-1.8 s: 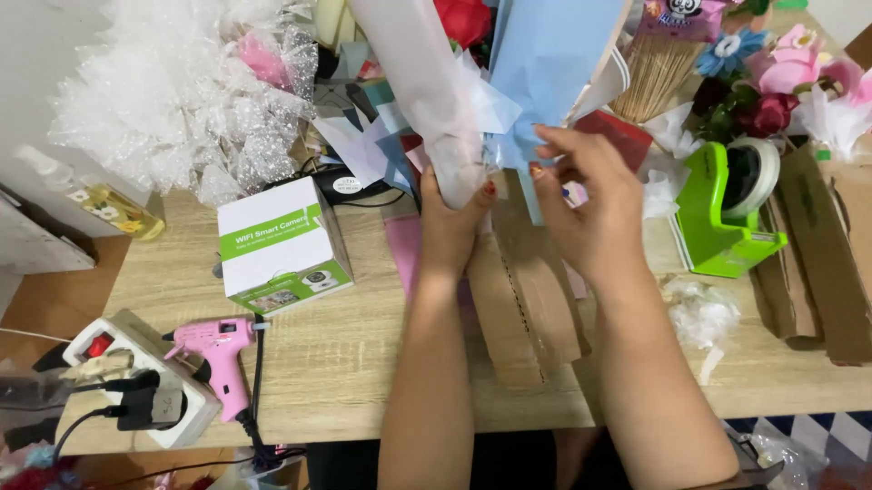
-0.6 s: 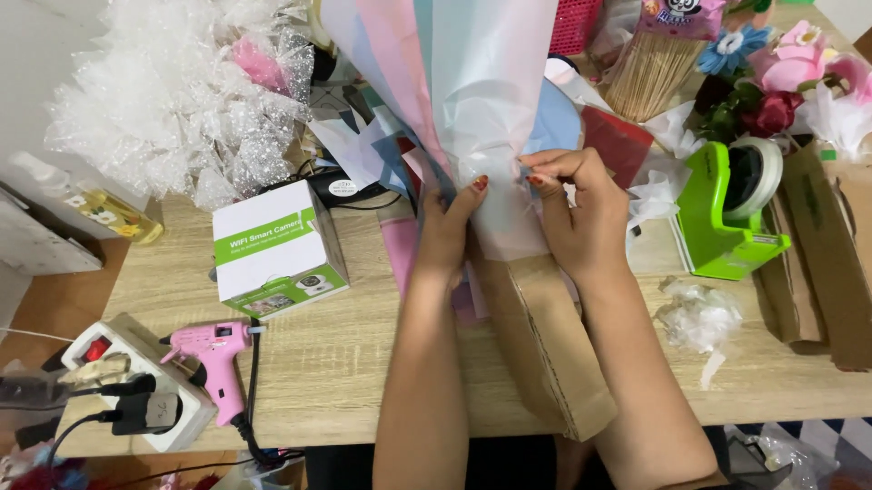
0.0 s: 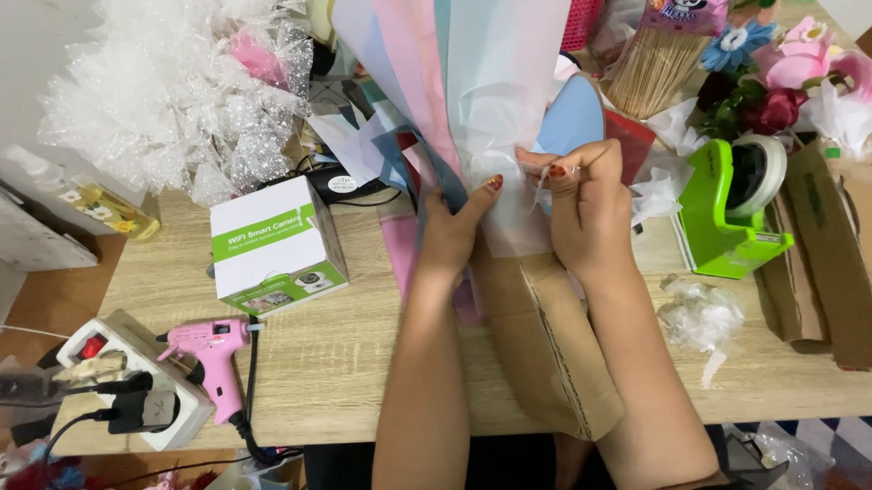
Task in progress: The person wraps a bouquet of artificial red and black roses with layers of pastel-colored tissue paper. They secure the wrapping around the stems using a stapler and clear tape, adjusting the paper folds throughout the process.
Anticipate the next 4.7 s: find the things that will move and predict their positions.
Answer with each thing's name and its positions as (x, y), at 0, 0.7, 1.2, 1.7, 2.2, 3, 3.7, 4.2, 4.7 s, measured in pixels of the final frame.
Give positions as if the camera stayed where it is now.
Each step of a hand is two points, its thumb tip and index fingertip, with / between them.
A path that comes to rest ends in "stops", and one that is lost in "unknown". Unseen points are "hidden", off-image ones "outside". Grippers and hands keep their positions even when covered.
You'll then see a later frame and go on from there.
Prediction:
blue wrapping sheet with pale pink border: (572, 116) (621, 151) (638, 169) (622, 165) (625, 171) (629, 166) (633, 190) (625, 184) (620, 181)
small crumpled piece of clear tape: (534, 177) (533, 180) (535, 180) (521, 183) (523, 174) (538, 170) (533, 171) (518, 171) (526, 167)
left hand: (509, 171)/(453, 180) (531, 194)/(466, 189) (519, 196)/(454, 195) (511, 189)/(446, 194) (518, 184)/(438, 192) (524, 190)/(461, 182) (528, 189)/(456, 187) (518, 190)/(448, 189) (515, 197)/(439, 192)
right hand: (554, 158)/(559, 168) (537, 174)/(549, 169) (520, 195)/(559, 155) (524, 180)/(542, 178) (540, 167)/(552, 179) (557, 162)/(551, 157) (553, 156)/(539, 150) (520, 185)/(522, 174) (535, 171)/(534, 177)

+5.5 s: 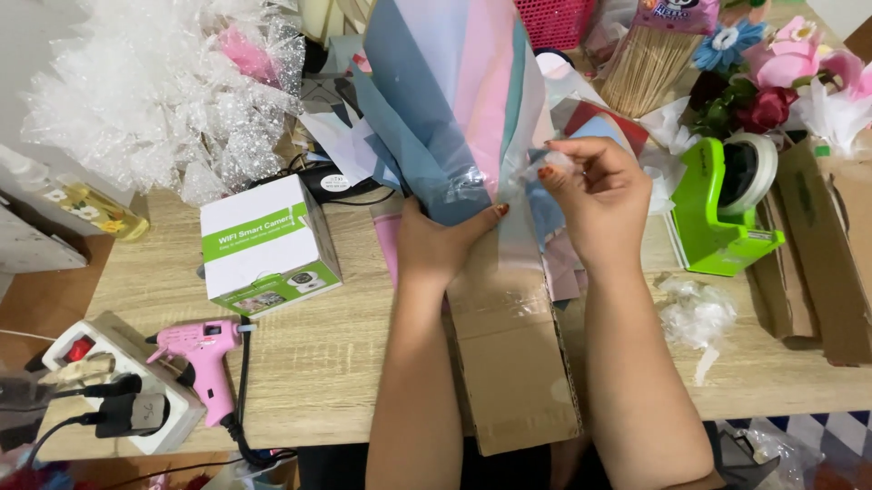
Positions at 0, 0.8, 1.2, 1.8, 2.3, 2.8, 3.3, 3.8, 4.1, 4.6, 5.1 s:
rose bouquet with pastel wrapping and cardboard base: (484, 197) (479, 202) (461, 193) (582, 234) (596, 230) (576, 237) (458, 236) (407, 230) (416, 234) (395, 231) (409, 251)
blue wrapping sheet with pale pink border: (597, 136) (596, 165) (596, 177) (789, 241) (767, 242) (753, 251) (681, 225) (538, 194) (522, 195) (504, 251) (483, 257)
small crumpled piece of clear tape: (553, 162) (529, 174) (501, 180) (773, 256) (707, 307) hidden hidden hidden hidden hidden hidden
left hand: (513, 205)/(432, 195) (435, 173)/(472, 187) (430, 186)/(453, 182) (565, 223)/(587, 214) (575, 211)/(603, 213) (548, 231)/(563, 226) (428, 243)/(455, 220) (377, 227)/(388, 222) (376, 225)/(385, 223) (332, 237)/(357, 222) (373, 251)/(341, 236)
right hand: (542, 163)/(560, 146) (517, 192)/(551, 138) (494, 194)/(511, 168) (795, 267)/(788, 252) (708, 328)/(715, 315) (697, 354)/(707, 353) (523, 267)/(520, 233) (428, 252)/(430, 234) (435, 256)/(428, 245) (460, 253)/(444, 223) (445, 233)/(440, 223)

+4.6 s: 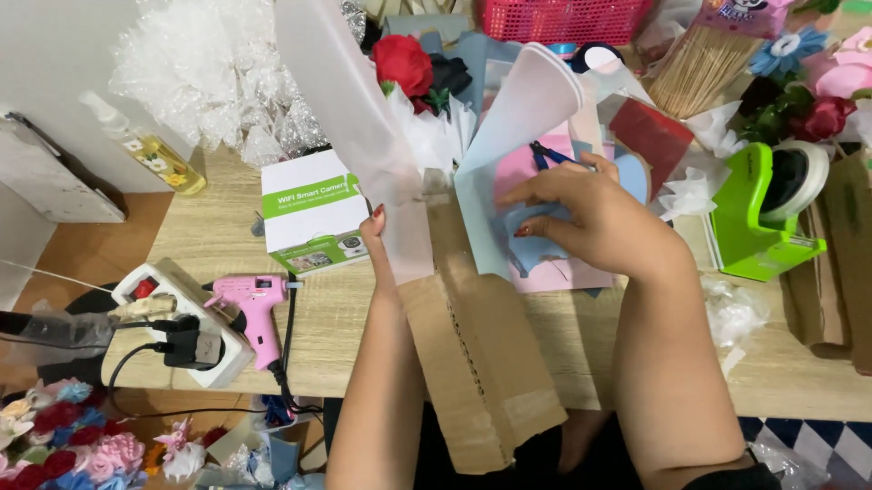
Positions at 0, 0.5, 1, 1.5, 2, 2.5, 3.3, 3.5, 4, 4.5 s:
rose bouquet with pastel wrapping and cardboard base: (433, 211) (458, 227) (452, 190) (437, 192) stops
blue wrapping sheet with pale pink border: (559, 231) (531, 239) (546, 214) (545, 208) (598, 213) (600, 299) (582, 332) (590, 320) (576, 296) (573, 330)
left hand: (376, 211)/(399, 199) (431, 222)/(396, 206) (435, 211)/(398, 174) (516, 255)/(488, 188) (576, 168)/(566, 162) (600, 216)/(596, 211) (604, 252)/(597, 245) (578, 297)/(561, 275) (506, 258)/(490, 259) (550, 271)/(527, 266)
right hand: (516, 230)/(503, 200) (497, 212)/(491, 203) (543, 173)/(531, 165) (526, 172)/(531, 149) (537, 270)/(594, 115) (633, 179)/(630, 161) (611, 202)/(606, 192) (641, 194)/(635, 186) (668, 186)/(666, 171) (565, 222)/(599, 251)

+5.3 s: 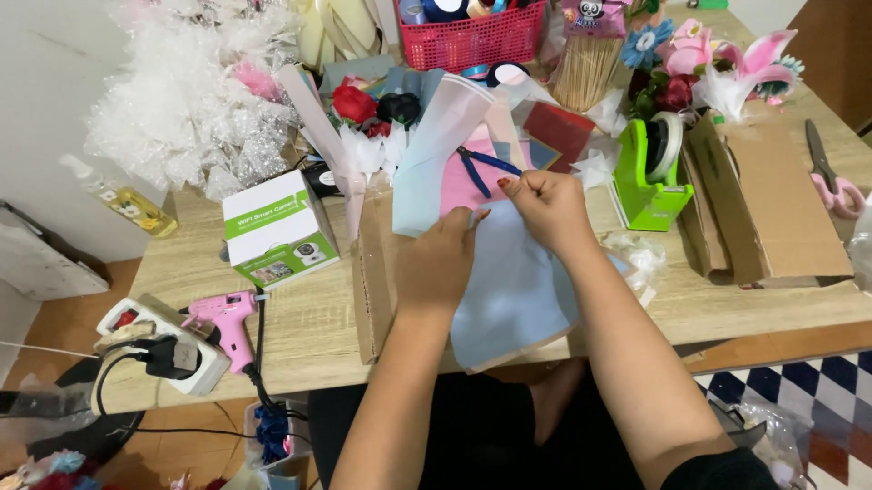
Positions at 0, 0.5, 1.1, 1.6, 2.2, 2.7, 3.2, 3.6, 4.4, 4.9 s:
blue wrapping sheet with pale pink border: (511, 283) (506, 284) (500, 284) (514, 269) (516, 282) (506, 326) (517, 298) (480, 301) (505, 267) (516, 269)
left hand: (467, 225)/(464, 226) (463, 223)/(456, 231) (421, 237)/(430, 232) (505, 233)/(473, 215) (504, 249)/(485, 258) (465, 292)/(459, 300) (453, 274)/(450, 283) (418, 266)/(421, 277) (433, 186)/(439, 230) (443, 190)/(454, 209)
right hand: (505, 176)/(524, 208) (493, 169)/(529, 209) (515, 148)/(535, 193) (479, 174)/(514, 190) (492, 158)/(535, 184) (479, 149)/(514, 174) (546, 107)/(511, 157) (568, 242)/(544, 230) (529, 162)/(535, 162) (565, 175)/(563, 183)

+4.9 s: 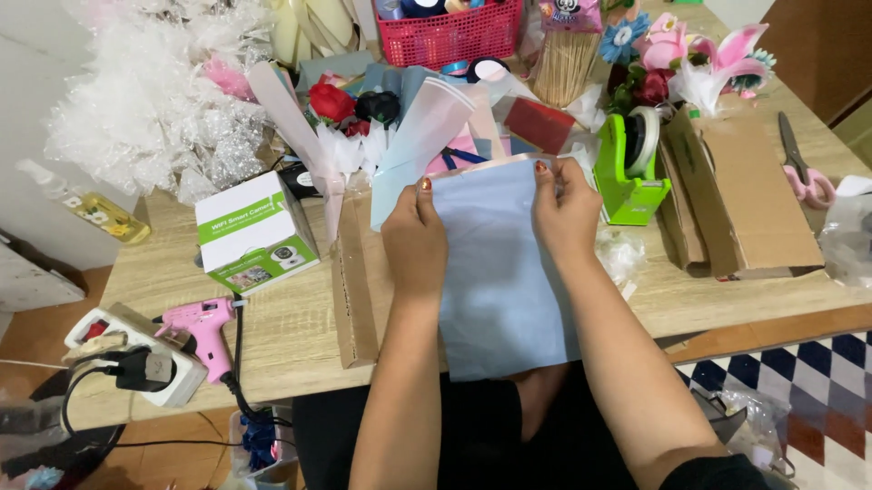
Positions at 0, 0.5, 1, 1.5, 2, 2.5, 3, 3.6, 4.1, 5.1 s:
rose bouquet with pastel wrapping and cardboard base: (357, 195) (357, 195) (357, 195) (357, 195) (357, 195) (357, 195) (357, 196) (359, 164) (384, 133) (420, 152)
blue wrapping sheet with pale pink border: (497, 265) (511, 273) (496, 262) (508, 235) (508, 246) (542, 212) (491, 197) (470, 122) (473, 127) (476, 163)
left hand: (421, 187)/(433, 206) (426, 192)/(438, 205) (411, 190)/(428, 207) (448, 220)/(455, 236) (454, 227)/(448, 236) (502, 198)/(508, 214) (435, 255)/(366, 214) (406, 212)/(355, 192) (426, 180)/(379, 162) (445, 191)/(398, 171)
right hand: (544, 169)/(543, 178) (548, 168)/(548, 174) (539, 163)/(539, 167) (571, 140)/(570, 148) (546, 162)/(575, 135) (477, 244)/(501, 187) (510, 199)/(552, 151) (431, 157)/(445, 107) (423, 184)/(427, 148) (500, 167)/(493, 162)

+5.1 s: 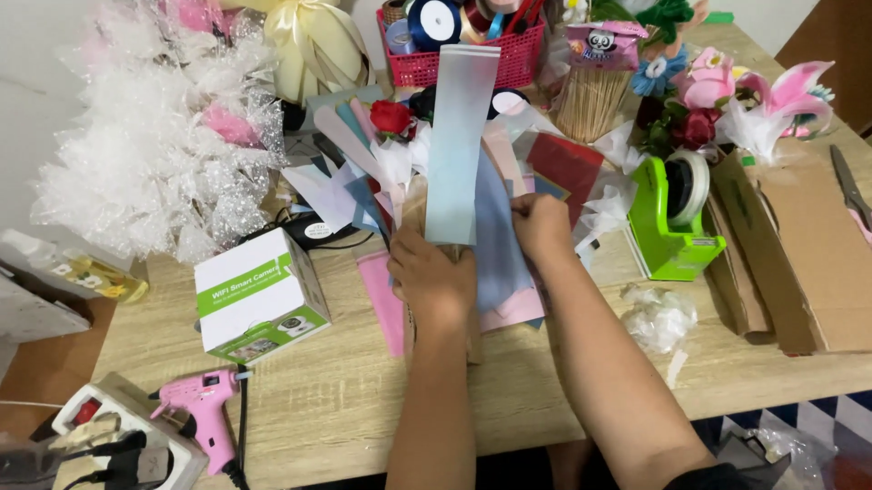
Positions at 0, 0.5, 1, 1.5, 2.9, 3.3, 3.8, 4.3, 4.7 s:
rose bouquet with pastel wrapping and cardboard base: (432, 211) (420, 206) (427, 211) (434, 215) (434, 223) (436, 230) (433, 233) (436, 232) (443, 232)
blue wrapping sheet with pale pink border: (499, 238) (474, 298) stops
left hand: (461, 252)/(408, 230) (455, 250)/(399, 228) (467, 261)/(445, 248) (469, 262)/(435, 253) (403, 220)/(406, 216) (397, 214)/(398, 212) (404, 221)/(406, 215) (389, 222)/(391, 216) (384, 225)/(384, 222)
right hand: (517, 212)/(509, 205) (511, 215)/(515, 203) (447, 218)/(484, 190) (486, 211)/(492, 209) (494, 200)/(501, 177) (425, 238)/(426, 213) (415, 243)/(418, 219) (427, 243)/(421, 222) (433, 237)/(430, 216)

